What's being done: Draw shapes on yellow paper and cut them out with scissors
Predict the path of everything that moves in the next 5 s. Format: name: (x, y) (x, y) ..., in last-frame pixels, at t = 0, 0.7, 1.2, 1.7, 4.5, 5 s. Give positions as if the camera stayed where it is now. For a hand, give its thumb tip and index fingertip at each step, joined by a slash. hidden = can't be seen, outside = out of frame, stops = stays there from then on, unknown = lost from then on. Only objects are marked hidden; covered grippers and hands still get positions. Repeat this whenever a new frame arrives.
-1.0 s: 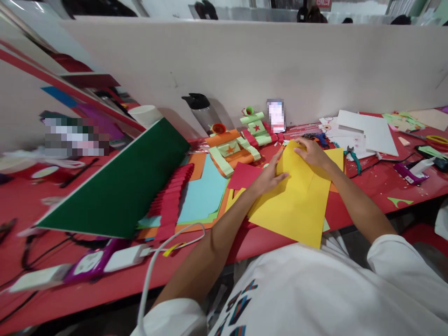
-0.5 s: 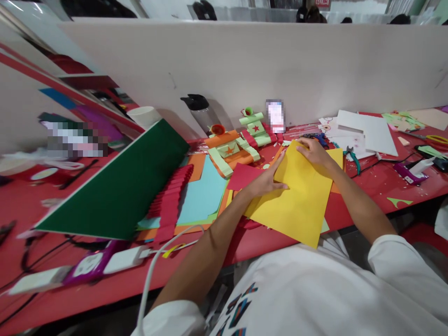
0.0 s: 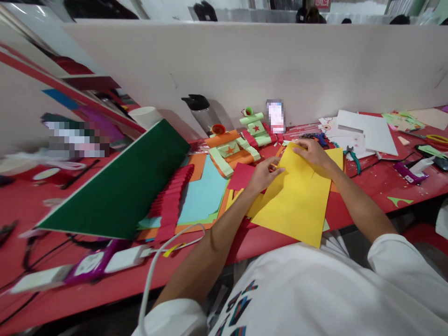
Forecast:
large yellow paper sheet: (294, 200) (288, 194) (293, 192) (298, 194) (310, 180) (304, 187)
small yellow paper square: (294, 169) (285, 162) (280, 158) (274, 153) (270, 166) (272, 164)
left hand: (287, 168)/(285, 163) (273, 161)/(267, 162) unknown
right hand: (291, 148)/(291, 149) (303, 152)/(299, 148) (306, 149)/(301, 147) (307, 148)/(304, 147) (323, 133)/(319, 134) (310, 148)/(305, 145)

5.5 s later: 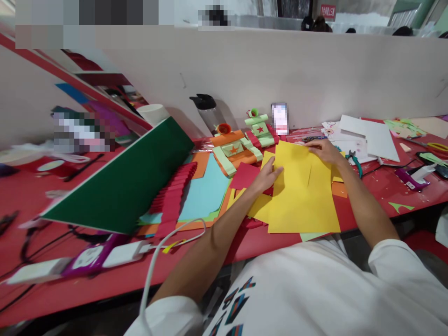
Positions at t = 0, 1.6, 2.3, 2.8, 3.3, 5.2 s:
large yellow paper sheet: (304, 192) (303, 203) stops
small yellow paper square: (293, 166) (296, 175) stops
right hand: (307, 149)/(301, 147) (292, 154)/(284, 153) (291, 156)/(281, 155) (289, 157)/(281, 154) (289, 157)/(281, 152) (290, 157)/(292, 161)

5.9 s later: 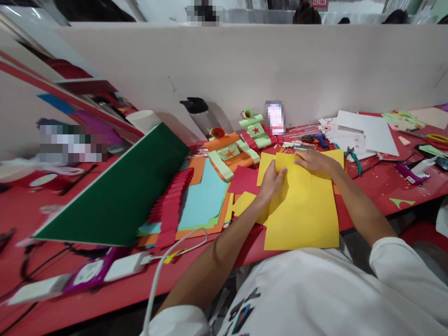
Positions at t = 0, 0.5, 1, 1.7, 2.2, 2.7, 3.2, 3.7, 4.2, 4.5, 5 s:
large yellow paper sheet: (302, 205) (302, 205) (285, 196) (279, 207) stops
small yellow paper square: (293, 177) (292, 176) (274, 171) (269, 175) stops
yellow-handled scissors: hidden hidden (318, 183) (309, 174) (311, 177) (323, 172) stops
left hand: (288, 167)/(284, 158) (287, 168)/(282, 160) (275, 172)/(276, 172) (261, 185)/(268, 180) (259, 188)/(266, 183) (257, 188)/(263, 183) (259, 186)/(266, 181) stops
right hand: (294, 161)/(297, 163) (294, 159)/(296, 163) (277, 157)/(282, 160) (301, 168)/(299, 163) (306, 177)/(303, 172) (321, 173)/(318, 169) (302, 154)/(299, 154) (305, 146)/(299, 145) (294, 156)/(296, 155) (295, 153)/(300, 154) (302, 157)/(306, 147)

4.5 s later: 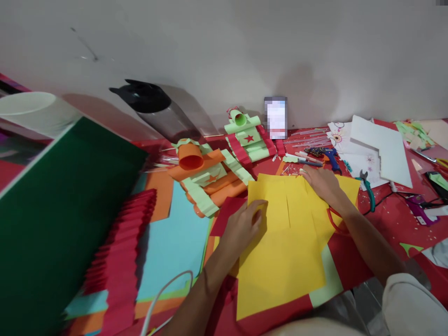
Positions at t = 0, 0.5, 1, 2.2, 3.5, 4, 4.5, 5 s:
light green pen: hidden hidden (289, 197) (302, 183) (300, 182) (299, 184) (299, 184) (293, 196)
right hand: (302, 174)/(305, 171) (309, 179)/(314, 165) (280, 191)/(276, 193) (288, 181)/(283, 181) (288, 183)/(290, 184) (290, 184)/(291, 185) (290, 184)/(292, 186) (286, 193)/(278, 193)

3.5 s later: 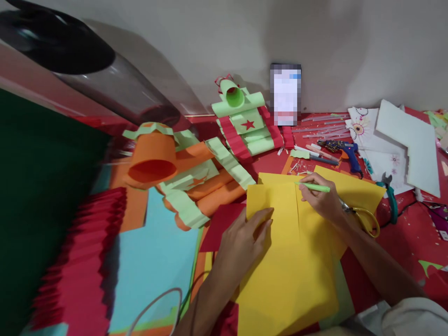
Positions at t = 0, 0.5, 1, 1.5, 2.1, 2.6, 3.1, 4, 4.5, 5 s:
light green pen: (314, 187) (312, 189) (313, 189) (303, 202) (307, 195) (314, 185) (314, 186) (314, 185) (317, 185) (320, 201)
left hand: (265, 222)/(270, 211) (265, 222)/(270, 211) (265, 222)/(270, 211) (263, 221)/(268, 210) (275, 216)/(286, 207) (280, 216)/(293, 195) (279, 216)/(291, 197) (288, 212)/(293, 198) stops
right hand: (299, 186)/(301, 186) (301, 187)/(302, 188) (301, 187)/(303, 189) (295, 197)/(285, 196) (300, 194)/(289, 189) (302, 186)/(301, 183) (301, 187)/(301, 187) (301, 191)/(303, 191) (303, 190)/(304, 191) (309, 202)/(305, 200)

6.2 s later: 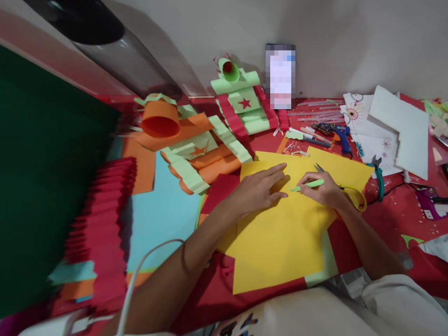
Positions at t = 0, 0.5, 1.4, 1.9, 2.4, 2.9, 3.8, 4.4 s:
light green pen: (309, 185) (309, 184) (309, 191) (309, 190) (309, 196) (308, 197) (311, 194) (306, 189)
left hand: (284, 194)/(285, 177) (286, 195)/(286, 176) (286, 196)/(286, 176) (286, 198)/(286, 177) (286, 197)/(286, 177) (287, 197)/(286, 175) (286, 197)/(287, 177) (277, 185)/(288, 178)
right hand: (299, 186)/(299, 188) (299, 186)/(300, 189) (300, 195)/(300, 197) (300, 196)/(300, 198) (302, 201)/(300, 203) (301, 203)/(300, 205) (301, 200)/(298, 200) (296, 189)/(286, 190)

